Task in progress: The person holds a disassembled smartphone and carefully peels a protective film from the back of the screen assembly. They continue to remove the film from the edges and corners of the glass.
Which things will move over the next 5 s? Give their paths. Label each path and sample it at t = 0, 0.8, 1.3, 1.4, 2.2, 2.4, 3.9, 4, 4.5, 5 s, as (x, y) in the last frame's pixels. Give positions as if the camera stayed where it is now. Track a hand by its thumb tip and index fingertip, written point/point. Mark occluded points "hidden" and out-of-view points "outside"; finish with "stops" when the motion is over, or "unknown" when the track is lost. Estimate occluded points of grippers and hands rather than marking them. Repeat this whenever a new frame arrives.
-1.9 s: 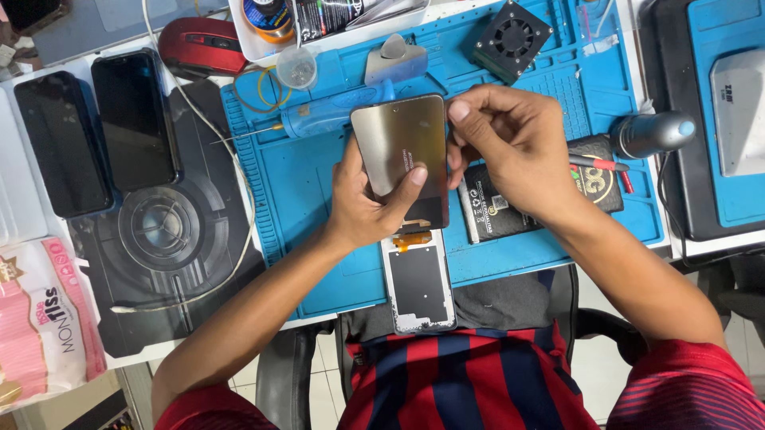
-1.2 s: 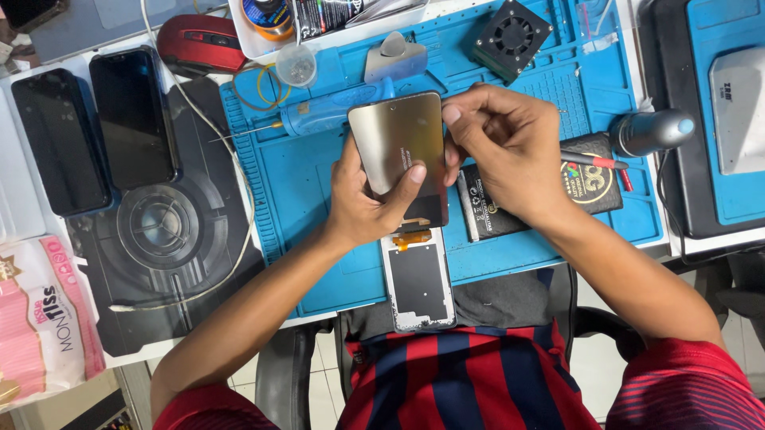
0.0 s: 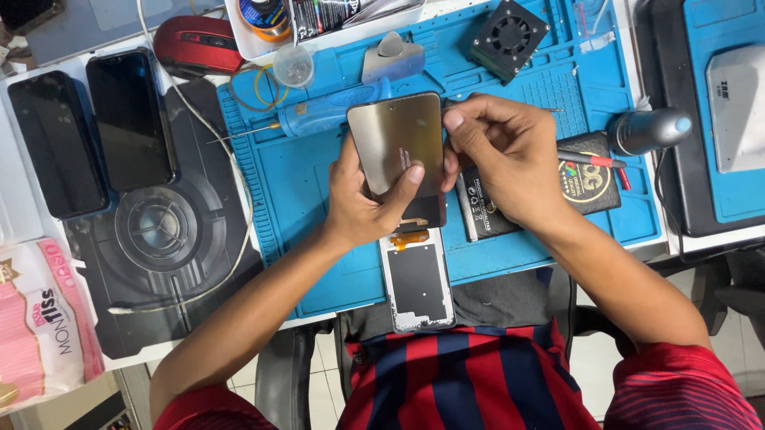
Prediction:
right hand: (452, 119)/(440, 129) (453, 131)/(449, 132) (471, 126)/(468, 139) (475, 126)/(465, 126) (458, 119)/(444, 119) (455, 121)/(442, 125) (447, 118)/(438, 129) (446, 118)/(436, 126) (461, 300)/(483, 297) (460, 311)/(482, 299)

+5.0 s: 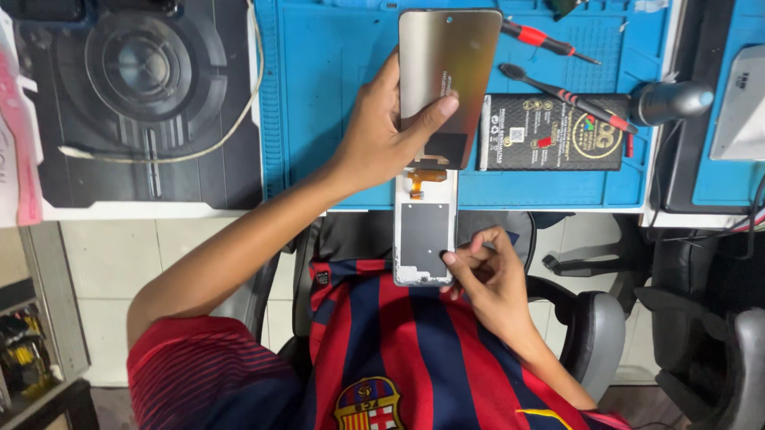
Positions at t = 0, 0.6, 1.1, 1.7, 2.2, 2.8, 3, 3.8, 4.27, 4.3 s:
disassembled smartphone with silver-backed screen: (439, 136) (423, 141) (418, 147) (413, 133) (411, 129) (410, 141) stops
left hand: (449, 106)/(438, 48) (426, 108)/(416, 77) (420, 105)/(403, 73) (414, 106)/(392, 89) (409, 104)/(395, 77) (410, 106)/(398, 91) (410, 105)/(399, 89) stops
right hand: (451, 257)/(474, 249) (451, 262)/(470, 251) (459, 266)/(480, 255) (538, 183)/(530, 196) (455, 59)/(446, 63) (454, 69)/(449, 75) (454, 69)/(449, 75) (452, 77)/(447, 77) (454, 70)/(444, 78) (454, 70)/(444, 78)

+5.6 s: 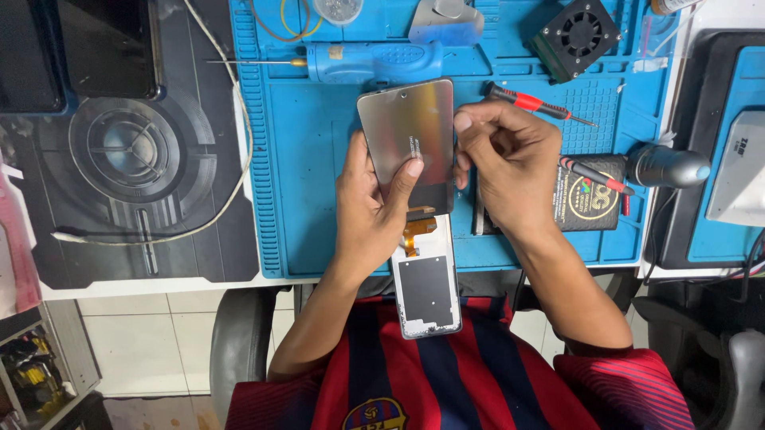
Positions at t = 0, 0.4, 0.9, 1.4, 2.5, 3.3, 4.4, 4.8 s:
right hand: (461, 122)/(454, 126) (462, 125)/(452, 132) (465, 119)/(451, 124) (458, 129)/(458, 128) (464, 129)/(456, 133) (464, 136)/(455, 138) stops

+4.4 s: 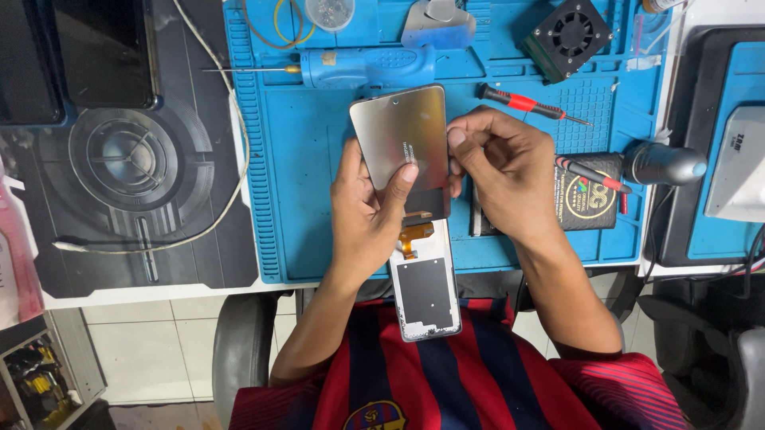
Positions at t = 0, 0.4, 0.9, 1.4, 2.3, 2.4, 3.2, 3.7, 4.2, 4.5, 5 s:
left hand: (412, 165)/(397, 146) (413, 166)/(398, 147) (402, 160)/(385, 136) (405, 164)/(390, 142) (409, 167)/(393, 149) (406, 166)/(391, 152) (409, 168)/(395, 147) stops
right hand: (454, 134)/(447, 140) (454, 138)/(448, 142) (453, 145)/(444, 148) (448, 137)/(443, 145) (464, 145)/(457, 149) (486, 132)/(473, 145) (452, 147)/(446, 149) (449, 155)/(448, 153) (454, 146)/(447, 147) stops

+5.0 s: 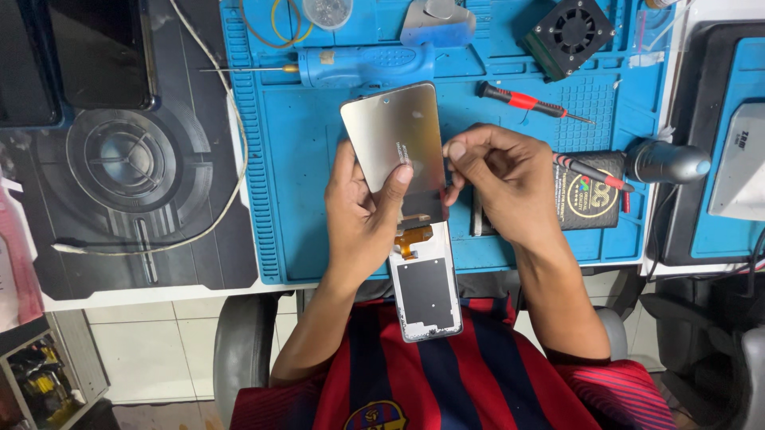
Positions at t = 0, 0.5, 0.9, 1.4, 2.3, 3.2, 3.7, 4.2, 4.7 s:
right hand: (454, 148)/(447, 153) (452, 146)/(445, 154) (454, 161)/(446, 155) (460, 151)/(448, 155) (452, 162)/(450, 171) (453, 164)/(448, 164) (453, 165)/(449, 166) (453, 172)/(447, 164) (455, 161)/(446, 165)

